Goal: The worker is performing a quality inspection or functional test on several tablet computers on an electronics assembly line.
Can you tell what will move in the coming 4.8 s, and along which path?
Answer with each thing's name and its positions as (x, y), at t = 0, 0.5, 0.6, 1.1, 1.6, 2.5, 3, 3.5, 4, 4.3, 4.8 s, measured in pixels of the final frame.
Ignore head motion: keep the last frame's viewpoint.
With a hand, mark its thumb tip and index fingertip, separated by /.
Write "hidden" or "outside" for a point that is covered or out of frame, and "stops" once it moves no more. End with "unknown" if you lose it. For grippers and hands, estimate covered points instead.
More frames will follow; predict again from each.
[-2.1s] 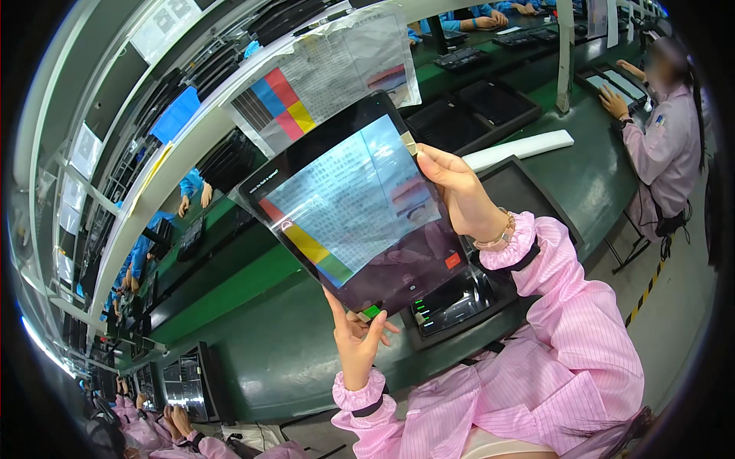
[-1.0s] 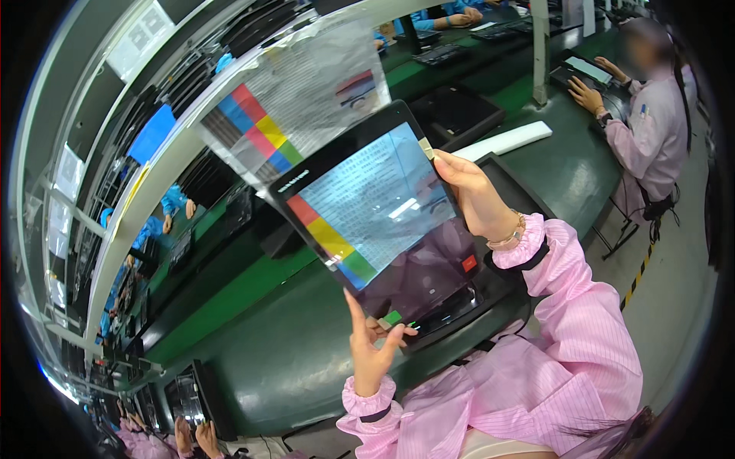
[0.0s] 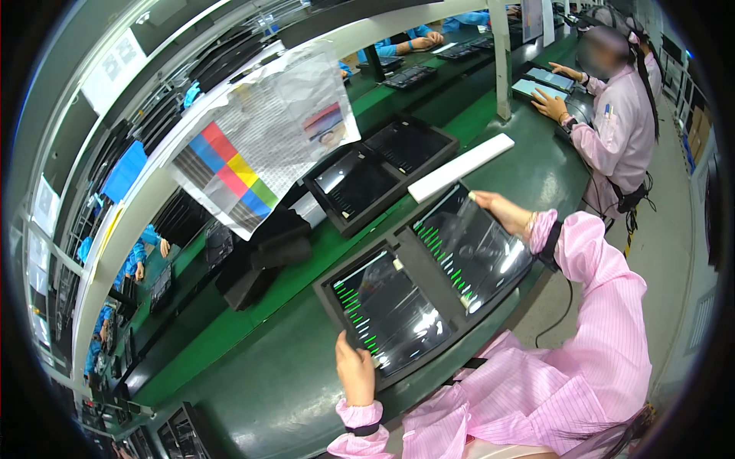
black tablet: (469, 247) (284, 388) (274, 392) stops
black tablet: (387, 311) (237, 406) (230, 401) (226, 408) stops
black two-slot tray: (427, 281) (259, 397) (250, 397) stops
white foam strip: (462, 166) (462, 166) (462, 166) (474, 172) (510, 176) (477, 179) (477, 179) (491, 191) (387, 280) (396, 280) (453, 213)
black two-slot tray: (382, 168) (382, 168) (382, 168) (371, 171) (383, 202) (412, 299) stops
black tablet: (354, 184) (354, 184) (354, 184) (338, 192) (344, 229) (374, 327) stops
black tablet: (408, 143) (408, 143) (408, 143) (399, 142) (423, 168) (440, 264) stops
left hand: (359, 354)/(343, 336) (218, 433)/(209, 431) (207, 396)/(198, 392) (387, 216)/(379, 200) (397, 247)/(394, 234) (408, 376)/(387, 367) (354, 374)/(336, 360) (421, 416)/(365, 394) (413, 390)/(364, 374) (410, 396)/(386, 382) (475, 348)/(459, 331)
right hand: (474, 197)/(466, 204) (273, 354)/(280, 342) (281, 347)/(276, 340) (464, 190)/(464, 180) (506, 205)/(508, 187) (436, 270)/(424, 265) (445, 233)/(436, 222) (512, 221)/(505, 198) (432, 337)/(418, 310) (435, 335)/(423, 309) (496, 264)/(484, 239)

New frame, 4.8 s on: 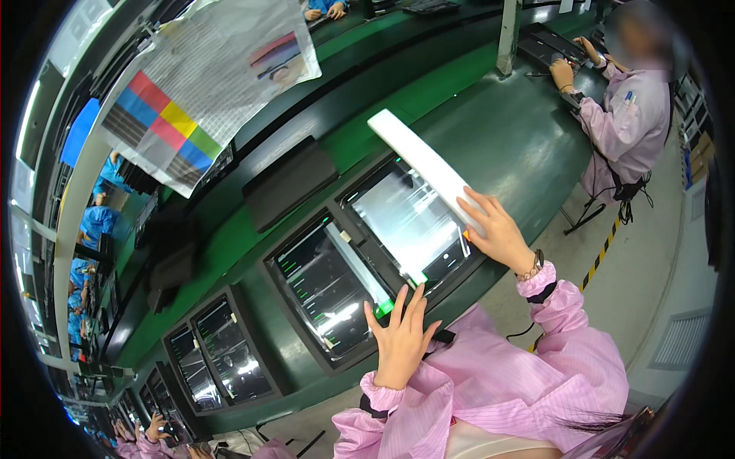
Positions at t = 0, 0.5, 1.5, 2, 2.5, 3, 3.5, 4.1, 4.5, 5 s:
white foam strip: (431, 169) (452, 141) (464, 155) stops
black tablet: (331, 285) (331, 285) (331, 285) (326, 283) (318, 299) (306, 308) (231, 182) (230, 158) (260, 204) (260, 225)
left hand: (438, 326)/(422, 306) (407, 325)/(380, 294) (328, 314)/(294, 290) (315, 348)/(279, 329) (309, 356)/(302, 340) (307, 364)/(292, 346) (243, 296)/(250, 268) (247, 261)/(251, 249) (224, 262)/(203, 241) (277, 332)/(219, 292)
right hand: (473, 234)/(463, 204) (489, 204)/(483, 177) (391, 269)/(383, 250) (346, 268)/(371, 275) (350, 262)/(331, 220) (341, 249)/(327, 259) (281, 118)/(269, 130) (270, 96)/(262, 109) (312, 148)/(312, 160) (334, 169)/(338, 181)

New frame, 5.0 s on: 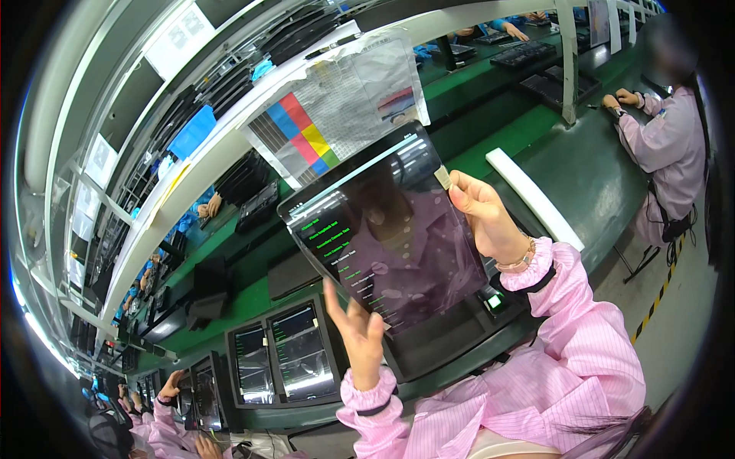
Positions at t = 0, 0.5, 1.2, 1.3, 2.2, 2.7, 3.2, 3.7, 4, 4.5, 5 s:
black tablet: (385, 229) (375, 247) (372, 241) (372, 242) (380, 261) (427, 298) (436, 323) stops
black tablet: (496, 281) (496, 281) (496, 281) (496, 281) (496, 281) (496, 281) (505, 243) (503, 255) (500, 238) (440, 288) (386, 252)
left hand: (381, 317)/(331, 283) (395, 351)/(337, 323) (393, 350)/(336, 324) (393, 350)/(336, 324) (368, 352)/(335, 329) (375, 335)/(380, 323) (380, 332)/(362, 317) (395, 348)/(378, 333) (427, 331)/(410, 311) (414, 346)/(404, 323) (368, 318)/(342, 298)
right hand: (451, 191)/(451, 201) (448, 204)/(441, 212) (446, 203)/(438, 212) (446, 204)/(438, 213) (448, 225)/(433, 229) (509, 214)/(502, 200) (502, 231)/(505, 225) (488, 228)/(491, 232) (486, 213)/(478, 224) (466, 213)/(450, 193) (436, 201)/(408, 214)

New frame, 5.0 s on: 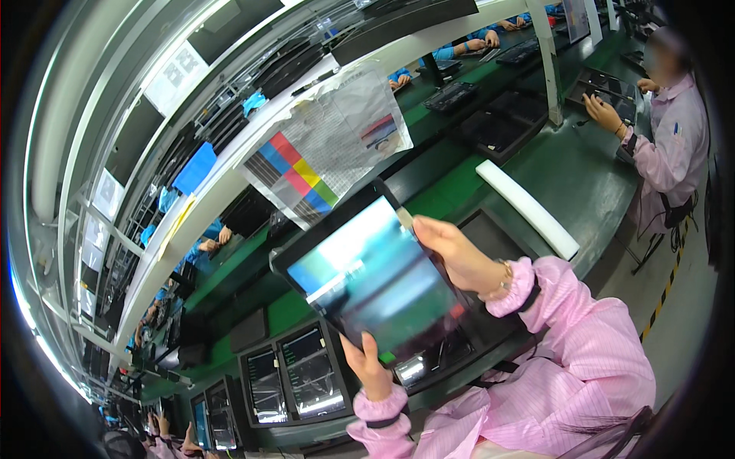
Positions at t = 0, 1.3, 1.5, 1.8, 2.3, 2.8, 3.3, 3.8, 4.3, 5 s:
black two-slot tray: (462, 298) (462, 298) (462, 298) (462, 298) (462, 298) (462, 298) (462, 298) (462, 298) (462, 298) (299, 368)
black tablet: (431, 350) (431, 350) (431, 350) (431, 350) (431, 350) (431, 350) (431, 350) (431, 350) (431, 350) (263, 381)
black tablet: (370, 275) (365, 234) (369, 234) (373, 237) (367, 257) (365, 259) (363, 260) (447, 270) (484, 284) (349, 354)
left hand: (366, 336)/(342, 319) (329, 264)/(318, 259) (331, 263)/(319, 258) (382, 321)/(335, 295) (399, 353)/(334, 332) (397, 359)/(334, 331) (396, 361)/(333, 333) (452, 357)/(403, 323) (381, 383)/(369, 376) (257, 411)/(250, 408)
right hand: (417, 223)/(394, 238) (410, 183)/(400, 195) (415, 185)/(405, 197) (431, 187)/(417, 197) (430, 209)/(410, 219) (425, 208)/(406, 221) (425, 209)/(406, 221) (483, 216)/(464, 190) (518, 242)/(510, 219) (389, 350)/(381, 304)

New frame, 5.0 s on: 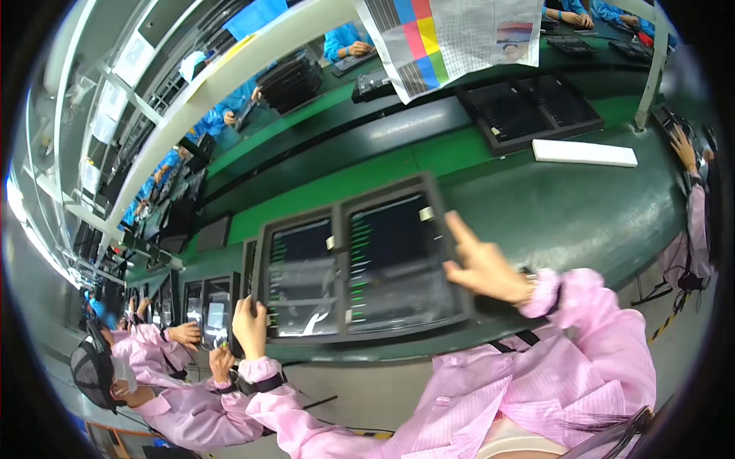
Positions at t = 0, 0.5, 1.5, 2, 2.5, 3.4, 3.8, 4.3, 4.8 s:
white foam strip: (586, 153) (586, 153) (635, 195) (619, 192) (614, 183) (618, 205) (518, 217) (507, 222) (581, 194)
black two-slot tray: (341, 266) (302, 260) (299, 271) stops
black tablet: (301, 278) (270, 270) (270, 276) stops
black tablet: (400, 262) (340, 268) stops
black two-slot tray: (532, 110) (532, 110) (509, 111) (507, 243) (518, 232) stops
black tablet: (504, 114) (504, 114) (482, 110) (484, 250) (494, 234) stops
black tablet: (562, 104) (562, 104) (543, 103) (553, 223) (559, 213) stops
left hand: (259, 308)/(252, 302) (300, 259)/(287, 239) (529, 128)/(534, 116) (529, 319)/(537, 299) (439, 287)/(431, 262) (467, 347)/(431, 305) (468, 320)/(437, 278) (472, 328)/(455, 301) (548, 310)/(542, 278)
right hand: (452, 271)/(459, 214) (533, 167)/(534, 143) (625, 227)/(631, 208) (618, 229)/(617, 211) (551, 240)/(529, 220) (623, 237)/(628, 217) (526, 272)/(534, 240) (517, 271)/(522, 242) (589, 235)/(592, 211)

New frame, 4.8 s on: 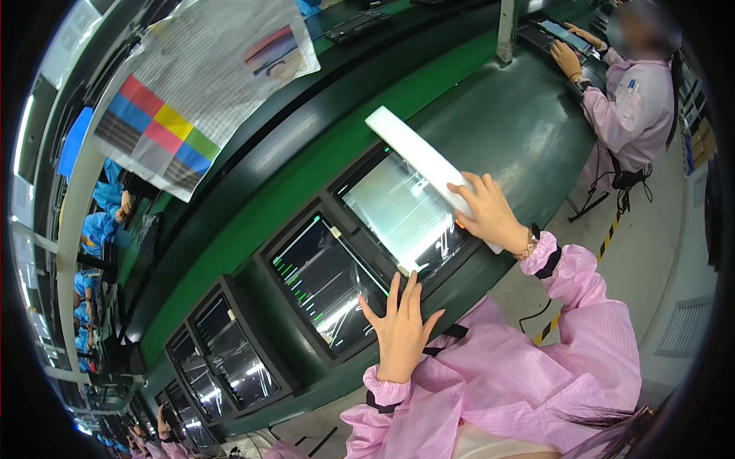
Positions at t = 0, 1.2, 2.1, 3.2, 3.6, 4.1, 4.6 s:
white foam strip: (436, 172) (466, 146) stops
black tablet: (326, 281) (326, 281) (316, 290) (276, 295) (218, 174) (226, 164) (249, 211)
left hand: (442, 315)/(418, 290) (321, 302)/(292, 282) (319, 351)/(288, 335) (300, 344)/(282, 322) (268, 265)/(256, 243) (273, 251)/(253, 229) (226, 251)/(207, 239)
right hand: (462, 214)/(455, 188) (406, 209)/(381, 195) (339, 269)/(363, 270) (339, 202)/(311, 219) (278, 78)/(256, 107) (275, 82)/(252, 106) (321, 122)/(300, 148)

